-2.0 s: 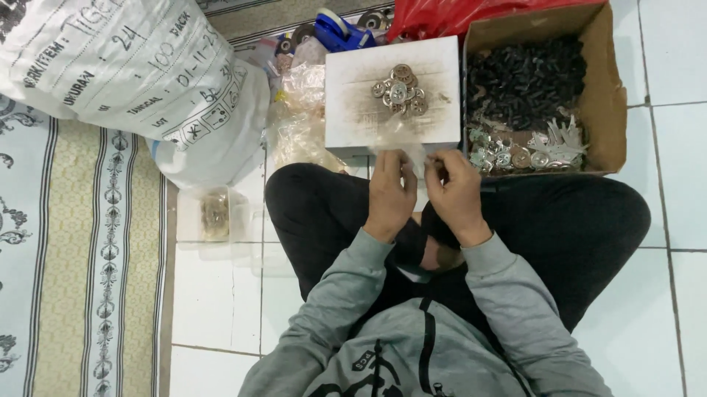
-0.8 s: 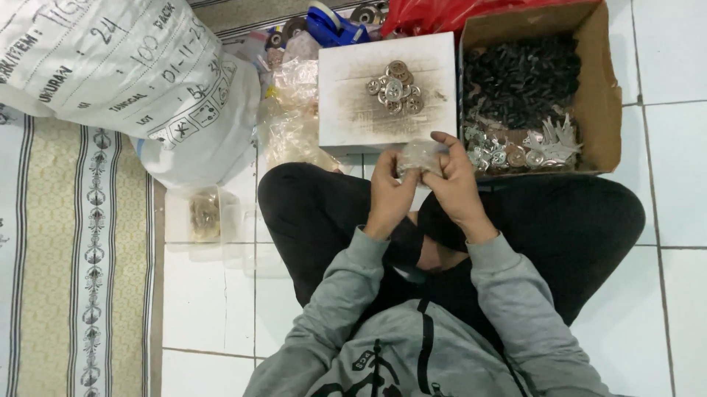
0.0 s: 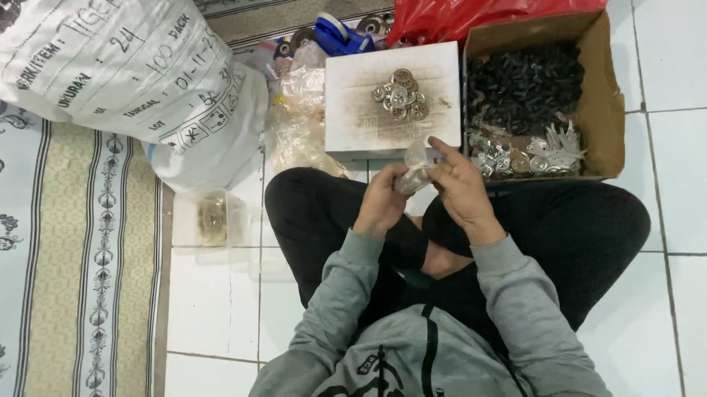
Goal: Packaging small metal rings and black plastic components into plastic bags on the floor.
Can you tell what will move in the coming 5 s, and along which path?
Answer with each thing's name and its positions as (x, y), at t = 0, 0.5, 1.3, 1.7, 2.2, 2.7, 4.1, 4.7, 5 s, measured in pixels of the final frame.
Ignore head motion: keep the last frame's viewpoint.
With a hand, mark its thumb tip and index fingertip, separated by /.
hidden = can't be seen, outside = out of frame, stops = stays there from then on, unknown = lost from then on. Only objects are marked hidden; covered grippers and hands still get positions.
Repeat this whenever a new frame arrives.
small clear plastic bag: (415, 171) (425, 158) (418, 161) (412, 153) (380, 92) (359, 83) (366, 84) stops
bunch of small metal rings: (401, 96) (401, 96) (401, 96) (401, 96) (401, 96) (387, 94) (385, 93) (394, 90) (381, 82)
left hand: (406, 167)/(406, 168) (414, 173)/(410, 166) (397, 169)/(394, 165) (398, 169)/(393, 154) (360, 92)/(363, 94) (346, 88)/(347, 86) (351, 92)/(353, 87) (350, 89)/(352, 86) (355, 86)/(357, 82)
right hand: (427, 171)/(429, 140) (440, 164)/(457, 133) (437, 155)/(446, 129) (432, 162)/(428, 137) (413, 101)/(419, 92) (393, 103)/(390, 87) (395, 103)/(395, 95) (410, 78)/(413, 64) (394, 72)/(397, 59)

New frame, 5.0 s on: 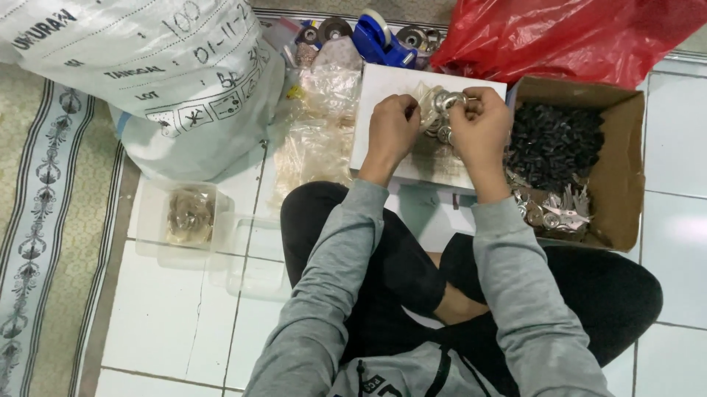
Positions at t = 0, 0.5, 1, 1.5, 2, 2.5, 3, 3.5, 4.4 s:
bunch of small metal rings: (445, 112) (441, 121) (437, 128) (434, 114) (429, 123) (450, 109) (447, 122) (443, 134) (457, 109)
left hand: (415, 110)/(415, 105) (421, 107)/(424, 103) (413, 102)/(412, 98) (401, 98)/(398, 93) (403, 100)/(400, 97) (412, 99)/(409, 97) (417, 101)/(416, 96) (405, 103)/(403, 99) (410, 99)/(406, 95)
right hand: (462, 106)/(467, 93) (432, 101)/(437, 85) (445, 101)/(444, 93) (424, 129)/(447, 99) (438, 116)/(440, 104) (462, 94)/(470, 86) (429, 106)/(436, 102) (435, 95)/(434, 89) (468, 100)/(469, 91)

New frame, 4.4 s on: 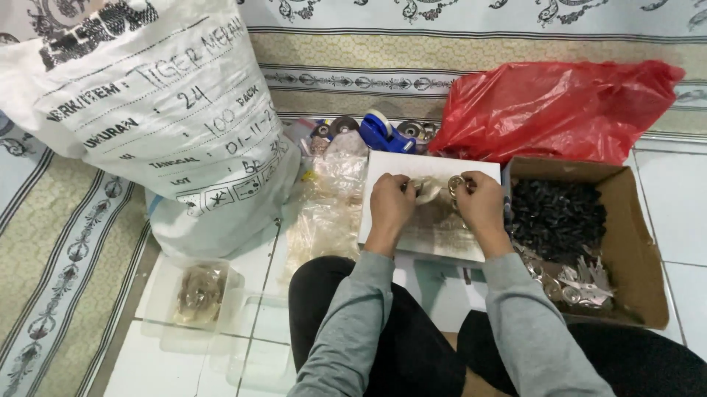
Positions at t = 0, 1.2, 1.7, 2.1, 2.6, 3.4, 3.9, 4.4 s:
bunch of small metal rings: (453, 192) (430, 208) (450, 213) (447, 211) (440, 206) (434, 206) (430, 205) (427, 204)
right hand: (462, 184)/(462, 176) (433, 190)/(434, 179) (460, 225)/(473, 212) (463, 228)/(475, 212) (450, 218)/(460, 208) (420, 202)/(422, 192) (438, 188)/(443, 173) (428, 215)/(429, 199)

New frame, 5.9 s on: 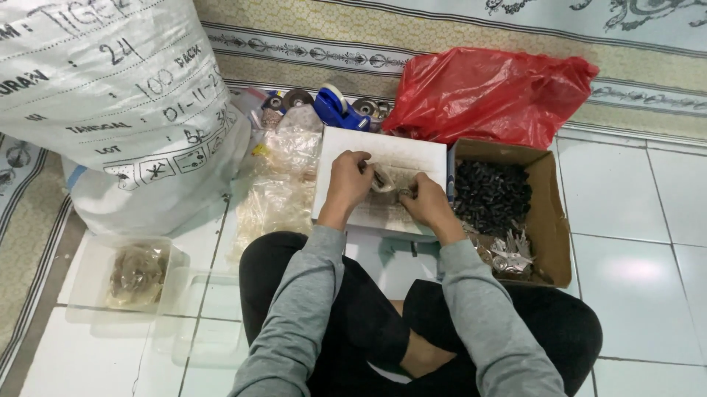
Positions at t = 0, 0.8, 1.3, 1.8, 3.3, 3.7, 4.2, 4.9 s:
small clear plastic bag: (384, 179) (382, 176) (391, 166) (387, 182) (391, 193) (394, 196) (391, 196) (391, 205)
bunch of small metal rings: (395, 192) (382, 191) (391, 171) (387, 178) (393, 185) (393, 185) (389, 184) (391, 191)
left hand: (368, 165)/(366, 156) (369, 180)/(370, 173) (378, 168)/(388, 155) (376, 181)/(379, 167) (372, 187)/(385, 170) (380, 199)/(390, 173) (392, 224)/(390, 221) (372, 182)/(354, 175)
right hand: (401, 200)/(410, 190) (392, 178)/(395, 175) (399, 168)/(400, 162) (395, 204)/(396, 197) (387, 208)/(389, 189) (399, 227)/(399, 225) (409, 224)/(411, 221) (415, 196)/(417, 185)

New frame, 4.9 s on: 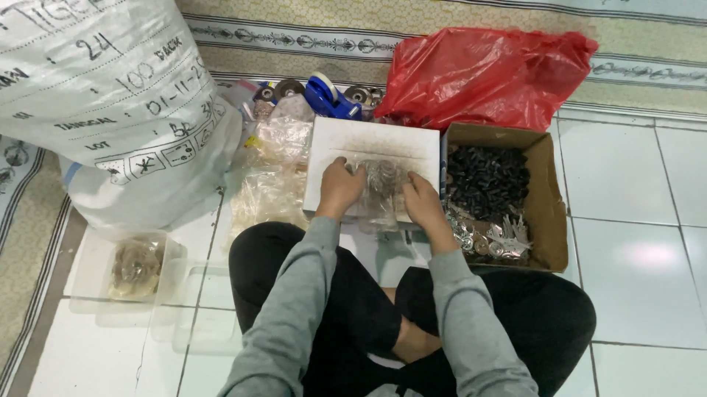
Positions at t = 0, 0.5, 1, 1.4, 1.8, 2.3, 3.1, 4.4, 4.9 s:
small clear plastic bag: (382, 193) (384, 190) (393, 189) (389, 181) (387, 179) (387, 184) (391, 180) (393, 183) (394, 187)
bunch of small metal rings: (382, 179) (382, 177) (388, 166) (391, 165) (387, 168) (388, 173) (392, 168) (393, 169) (392, 174)
left hand: (362, 171)/(344, 164) (362, 167)/(358, 164) (381, 166)/(371, 143) (383, 160)/(364, 126) (373, 212)/(377, 203) (383, 228)/(384, 214) (385, 209)/(384, 174) (378, 229)/(380, 202) (376, 227)/(384, 198)
right hand: (406, 183)/(410, 173) (391, 166)/(398, 152) (389, 167)/(400, 151) (404, 159)/(411, 147) (397, 214)/(395, 203) (404, 217)/(404, 215) (406, 213)/(401, 191) (411, 225)/(404, 208) (413, 245)/(411, 209)

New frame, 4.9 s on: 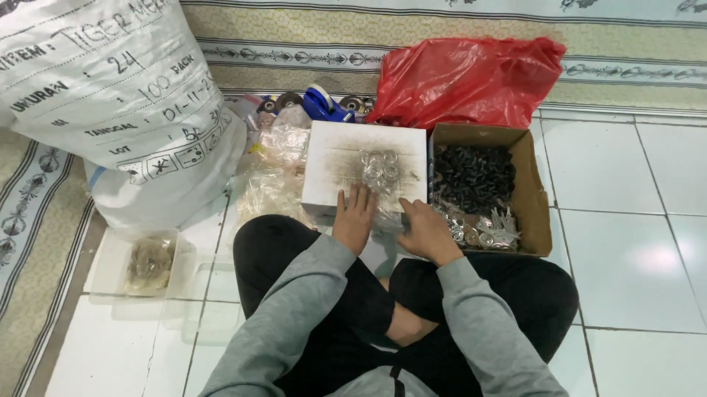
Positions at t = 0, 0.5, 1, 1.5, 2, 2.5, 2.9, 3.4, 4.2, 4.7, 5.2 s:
left hand: (368, 221)/(374, 192) (372, 220)/(376, 218) (367, 203)/(369, 204) (370, 193)/(369, 191) (379, 190)/(379, 181) (404, 214)/(391, 188) (410, 228)/(389, 197) (408, 219)/(394, 195) (403, 222)/(391, 198) (390, 232)/(386, 197) (368, 251)/(384, 196)
right hand: (401, 234)/(399, 202) (398, 215)/(390, 208) (387, 224)/(390, 201) (397, 186)/(395, 192) (393, 188)/(397, 191) (386, 141)/(389, 137) (342, 105)/(345, 103) (334, 102)/(342, 110) (348, 115)/(353, 118) stops

